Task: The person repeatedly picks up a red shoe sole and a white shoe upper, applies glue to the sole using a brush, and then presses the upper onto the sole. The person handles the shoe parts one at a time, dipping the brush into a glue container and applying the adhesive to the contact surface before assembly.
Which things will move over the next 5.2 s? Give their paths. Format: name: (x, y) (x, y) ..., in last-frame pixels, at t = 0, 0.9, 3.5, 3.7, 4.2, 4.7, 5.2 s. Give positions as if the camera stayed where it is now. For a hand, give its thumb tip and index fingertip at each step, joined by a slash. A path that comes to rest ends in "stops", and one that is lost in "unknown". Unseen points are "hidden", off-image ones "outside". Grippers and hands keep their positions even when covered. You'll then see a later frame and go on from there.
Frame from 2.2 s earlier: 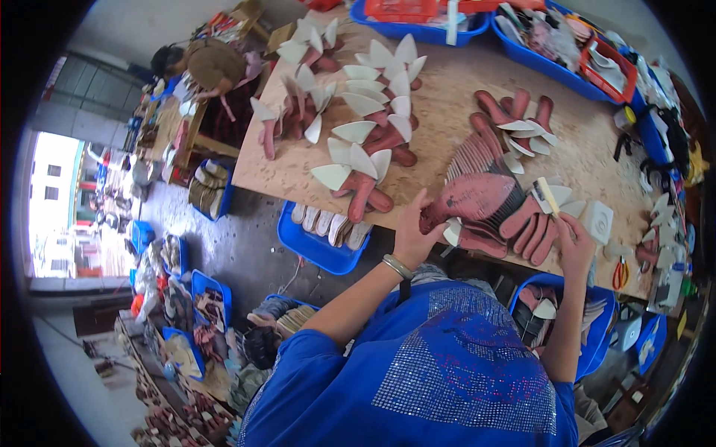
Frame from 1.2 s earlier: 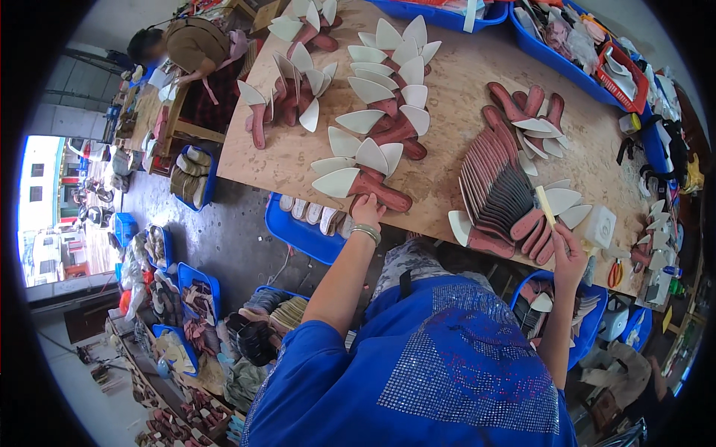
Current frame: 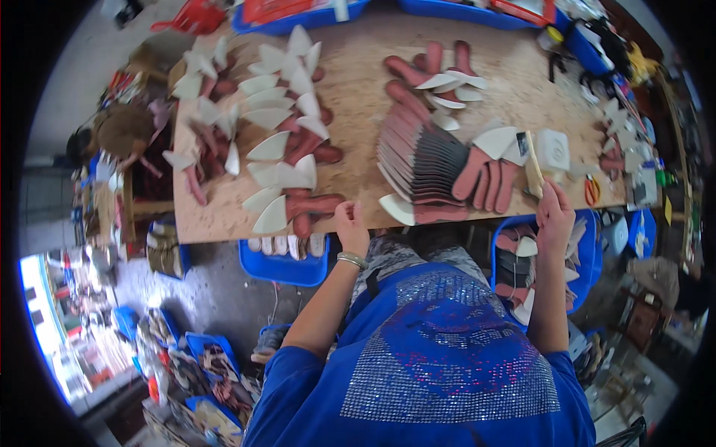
wooden glue brush: (535, 164) (576, 263) (553, 152) (551, 177) (527, 188) (500, 181) (484, 178)
red insole with white toe: (417, 77) (409, 77) (486, 190) (478, 158) (471, 166) (469, 164) (463, 163)
left hand: (358, 203)/(354, 204) (408, 77)/(412, 72) (487, 201)/(488, 203) (468, 191)/(451, 145) (456, 193)/(447, 153) (437, 194)/(437, 162) (426, 195)/(427, 165)
right hand: (548, 188)/(544, 179) (575, 283)/(573, 277) (551, 172)/(552, 164) (560, 203)/(560, 194) (539, 215)/(541, 207) (517, 211)/(520, 202) (512, 201)/(513, 194)

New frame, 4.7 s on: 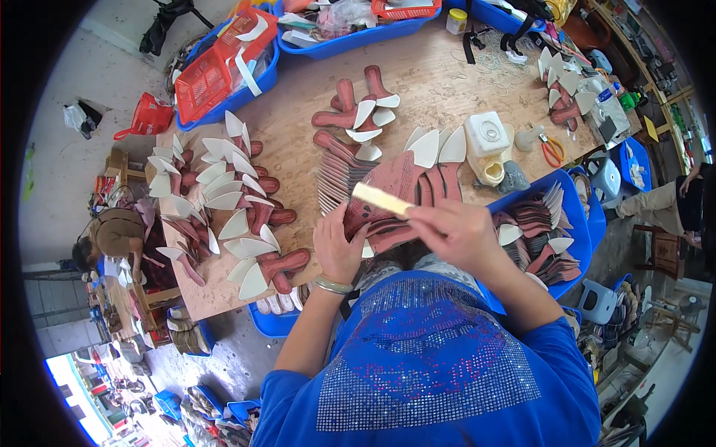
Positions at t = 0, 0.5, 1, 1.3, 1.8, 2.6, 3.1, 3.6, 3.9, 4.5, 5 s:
wooden glue brush: (388, 202) (375, 204) (419, 168) (382, 169) (397, 166) (392, 161) (406, 137) (396, 109) (395, 117) (432, 95) (387, 116)
red insole with white toe: (380, 190) (377, 191) (362, 204) (354, 212) (312, 222) (222, 281) (262, 229) (311, 217) (324, 227) (325, 217) (249, 235)
left hand: (364, 227)/(345, 202) (357, 231)/(340, 208) (348, 236)/(328, 215) (348, 243)/(323, 223) (315, 247)/(282, 235) (232, 288)/(225, 279) (285, 253)/(254, 236) (328, 245)/(298, 224) (345, 251)/(313, 234) (350, 247)/(316, 228) (274, 260)/(246, 249)
right hand: (419, 222)/(417, 213) (412, 214)/(410, 207) (439, 180)/(439, 174) (412, 188)/(409, 179) (416, 171)/(418, 164) (416, 168)/(416, 163) (431, 153)/(427, 147) (421, 123)/(415, 118) (421, 126)/(413, 122) (457, 112)/(449, 113) (415, 131)/(406, 130)

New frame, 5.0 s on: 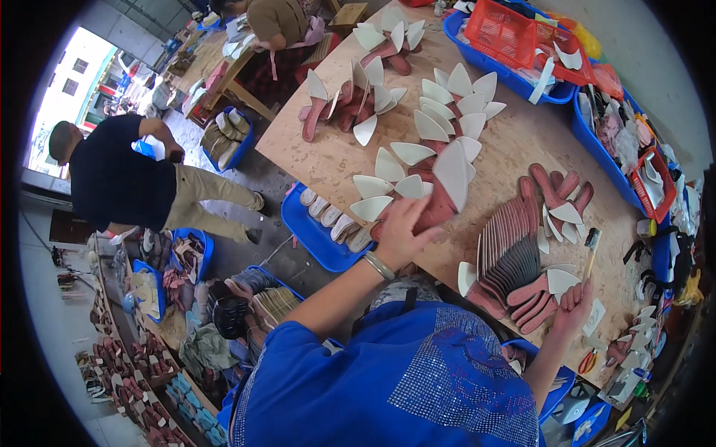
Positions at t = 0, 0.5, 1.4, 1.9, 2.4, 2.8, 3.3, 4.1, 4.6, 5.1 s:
wooden glue brush: (591, 255) (577, 228) (576, 251) (580, 261) (581, 259) (581, 248) (592, 265) (598, 265) (586, 258) (583, 263)
red insole with white toe: (444, 192) (320, 173) (336, 176) (344, 172) (329, 173) (338, 200) (403, 209) (325, 162) (342, 171) (343, 175)
left hand: (437, 232)/(428, 196) (333, 188)/(313, 181) (352, 183)/(330, 176) (355, 185)/(337, 174) (347, 182)/(323, 176) (365, 219)/(334, 194) (414, 231)/(392, 208) (356, 182)/(323, 167) (355, 183)/(335, 172) (348, 182)/(338, 181)
right hand: (590, 283)/(587, 275) (579, 258)/(576, 247) (575, 280)/(573, 267) (578, 289)/(577, 277) (579, 287)/(577, 275) (582, 277)/(578, 265) (591, 293)/(589, 279) (597, 291)/(595, 279) (585, 286)/(583, 274) (581, 290)/(579, 278)

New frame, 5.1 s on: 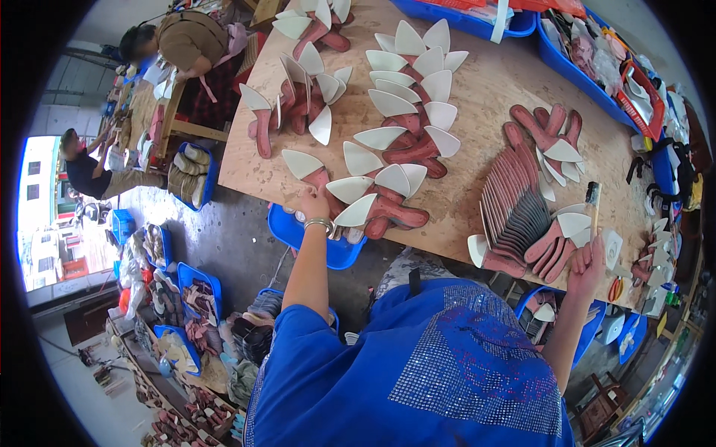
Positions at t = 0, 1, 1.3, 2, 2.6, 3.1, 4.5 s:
wooden glue brush: (595, 210) (612, 294) (596, 323) (583, 279) (583, 289) (616, 251) (583, 273)
red insole with white toe: (543, 137) (543, 137) (528, 134) (570, 180) (577, 257) (578, 257) (559, 228)
left hand: (322, 186)/(312, 187) (533, 139)/(541, 129) (523, 135)/(527, 125) (562, 199)/(556, 194) (566, 278)/(566, 276) (567, 281)/(568, 278) (529, 250)/(541, 217)
right hand: (599, 240)/(594, 226) (608, 314)/(606, 305) (592, 339)/(591, 331) (583, 287)/(581, 287) (579, 303)/(579, 302) (608, 268)/(615, 263) (582, 299)/(587, 293)

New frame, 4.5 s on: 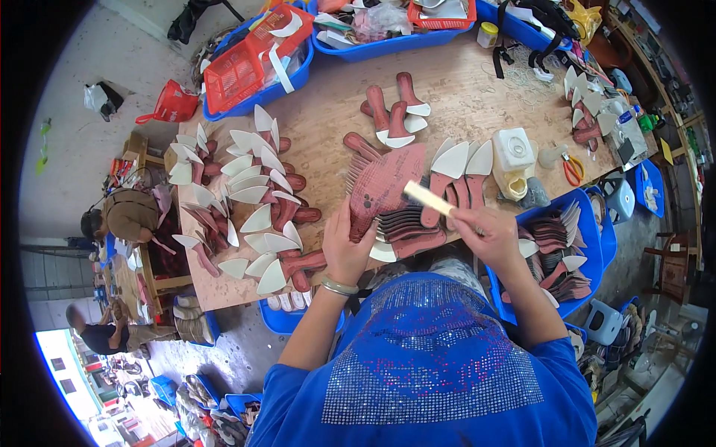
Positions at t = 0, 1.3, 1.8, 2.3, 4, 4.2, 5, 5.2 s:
wooden glue brush: (434, 201) (422, 170) (406, 170) (379, 174) (312, 230) (304, 253) (282, 244) (282, 233)
red insole with white toe: (383, 188) (361, 213) (338, 229) (302, 249) (221, 301) (223, 302) (220, 309) (238, 282)
left hand: (374, 225)/(349, 196) (351, 248)/(327, 230) (343, 262)/(312, 247) (320, 276)/(284, 270) (236, 293)/(231, 290) (238, 293)/(235, 291) (242, 303)/(236, 302) (257, 292)/(251, 289)
right hand: (460, 223)/(458, 213) (435, 185)/(435, 182) (430, 170)/(428, 162) (401, 175)/(402, 168) (321, 250)/(325, 248) (312, 265)/(313, 261) (290, 262)/(291, 258) (292, 256)/(294, 253)

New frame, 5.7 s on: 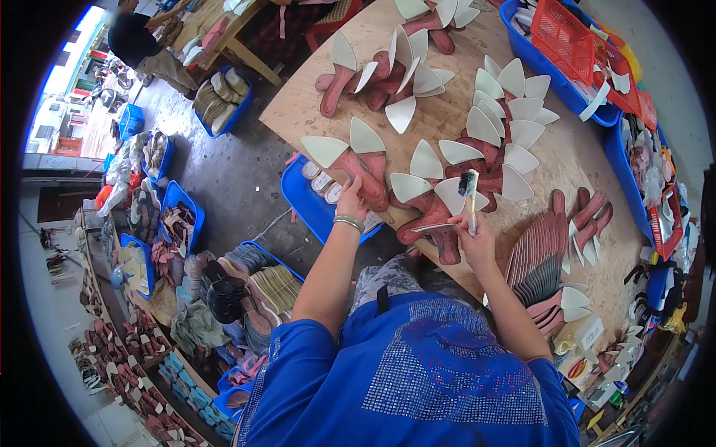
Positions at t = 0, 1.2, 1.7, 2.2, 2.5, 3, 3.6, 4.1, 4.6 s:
wooden glue brush: (471, 201) (467, 205) (471, 208) (483, 193) (490, 193) (509, 204) (529, 229) (530, 224) (534, 224)
red insole with white toe: (443, 235) (438, 237) (442, 239) (437, 230) (437, 222) (400, 186) (381, 164) (385, 167) (386, 169)
left hand: (358, 176)/(357, 174) (379, 177)/(378, 176) (374, 184)/(377, 183) (411, 245)/(411, 232) (425, 254)/(425, 241) (389, 218)/(389, 207) (365, 189)/(366, 183) (364, 189)/(364, 181) (363, 190)/(361, 177)
right hand: (455, 226)/(461, 228) (452, 232)/(458, 232) (455, 233)/(461, 234) (455, 219)/(463, 220) (458, 216)/(466, 216) (487, 224)/(494, 222) (504, 245)/(508, 242) (507, 241)/(510, 239) (510, 239)/(513, 237)

